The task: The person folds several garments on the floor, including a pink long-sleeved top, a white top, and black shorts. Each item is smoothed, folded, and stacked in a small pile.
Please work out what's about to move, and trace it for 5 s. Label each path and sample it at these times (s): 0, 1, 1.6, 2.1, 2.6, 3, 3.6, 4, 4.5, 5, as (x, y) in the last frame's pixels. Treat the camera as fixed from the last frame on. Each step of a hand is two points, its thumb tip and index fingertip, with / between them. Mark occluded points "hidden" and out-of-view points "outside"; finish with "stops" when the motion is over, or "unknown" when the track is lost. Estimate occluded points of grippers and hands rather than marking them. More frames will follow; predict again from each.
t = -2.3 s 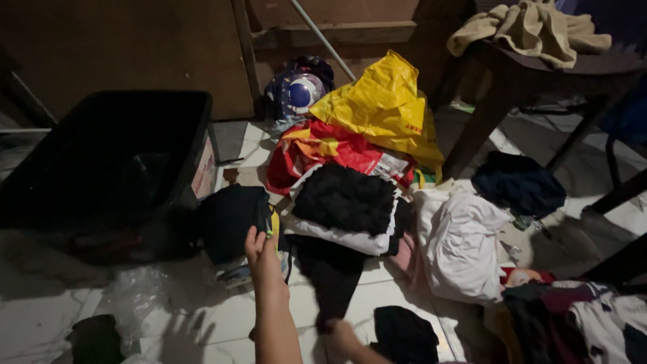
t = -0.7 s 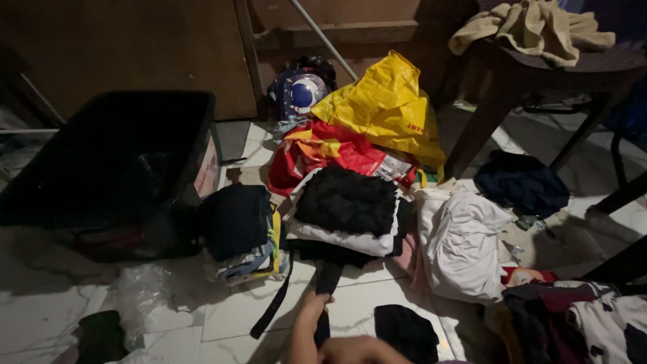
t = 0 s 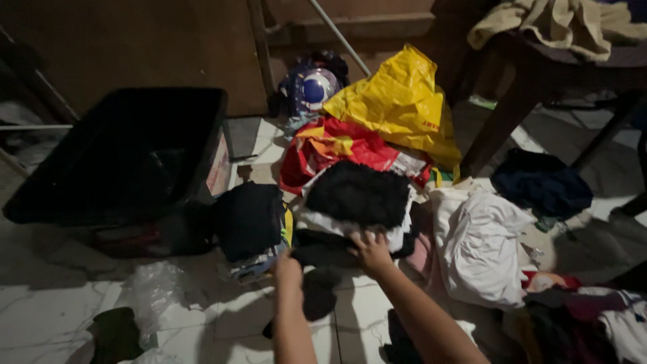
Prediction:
black pants: (318, 255) (258, 294) (260, 321) (327, 274) (350, 298) (399, 274) (409, 269) (413, 271) (395, 258) (394, 312)
dark navy folded garment: (248, 219) (248, 219) (248, 219) (248, 219) (231, 227) (279, 204) (258, 205) (221, 226) stops
left hand: (291, 258)/(292, 248) (237, 293)/(247, 271) (267, 305)/(282, 281) (284, 257)/(269, 242) (241, 244)/(202, 237) (253, 226)/(252, 206) (252, 237)/(246, 206) (328, 222)/(322, 199) (335, 237)/(332, 217) (380, 250)/(369, 211)
right hand: (359, 259)/(350, 251) (363, 282)/(354, 259) (315, 316)/(313, 277) (363, 269)/(359, 263) (392, 277)/(379, 273) (443, 253)/(425, 241) (452, 251)/(437, 238) (457, 246)/(439, 233) (455, 224)/(435, 218) (424, 246)/(415, 232)

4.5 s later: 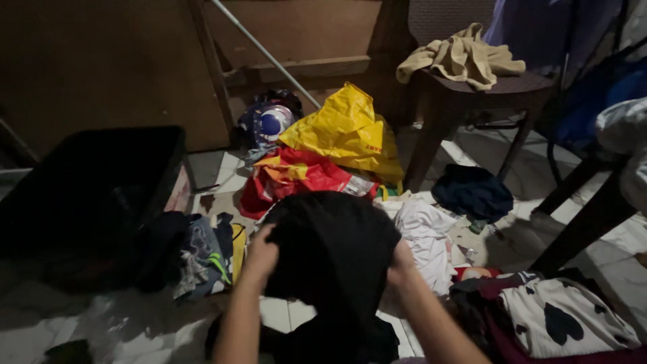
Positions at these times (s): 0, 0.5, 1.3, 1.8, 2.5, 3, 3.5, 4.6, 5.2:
black pants: (332, 258) (326, 303) (325, 282) (320, 278) (338, 280) (335, 284) (334, 286) (330, 287) (323, 295)
left hand: (279, 243)/(278, 227) (310, 248)/(299, 215) (281, 247)/(277, 237) (254, 234)/(264, 221) (293, 239)/(285, 229) (279, 246)/(287, 244) (274, 245)/(276, 239) (275, 244)/(275, 244) (258, 256)/(265, 248)
right hand: (378, 224)/(363, 220) (353, 245)/(347, 234) (371, 247)/(373, 238) (382, 239)/(380, 227) (396, 231)/(405, 216) (397, 236)/(402, 229) (396, 236)/(399, 226) (389, 238)/(391, 228) (408, 252)/(406, 240)

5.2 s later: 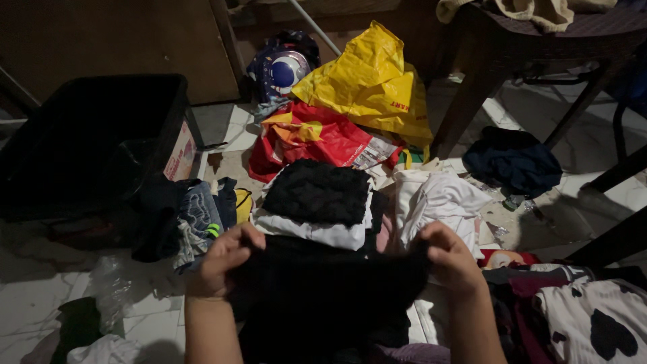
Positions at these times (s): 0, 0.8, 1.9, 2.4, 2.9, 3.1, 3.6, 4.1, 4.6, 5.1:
black pants: (323, 298) (342, 304) (325, 192) (319, 155) (383, 133) (409, 139) (357, 207) (328, 285) (351, 287) (332, 287)
left hand: (247, 253)/(256, 242) (350, 253)/(340, 223) (318, 260)/(306, 242) (332, 286)/(300, 249) (325, 280)/(320, 260) (324, 278)/(318, 257) (197, 260)/(210, 239) (206, 287)/(219, 270) (225, 292)/(237, 285) (207, 277)/(186, 297)
right hand: (428, 249)/(425, 234) (375, 264)/(371, 239) (351, 54)/outside outside unknown

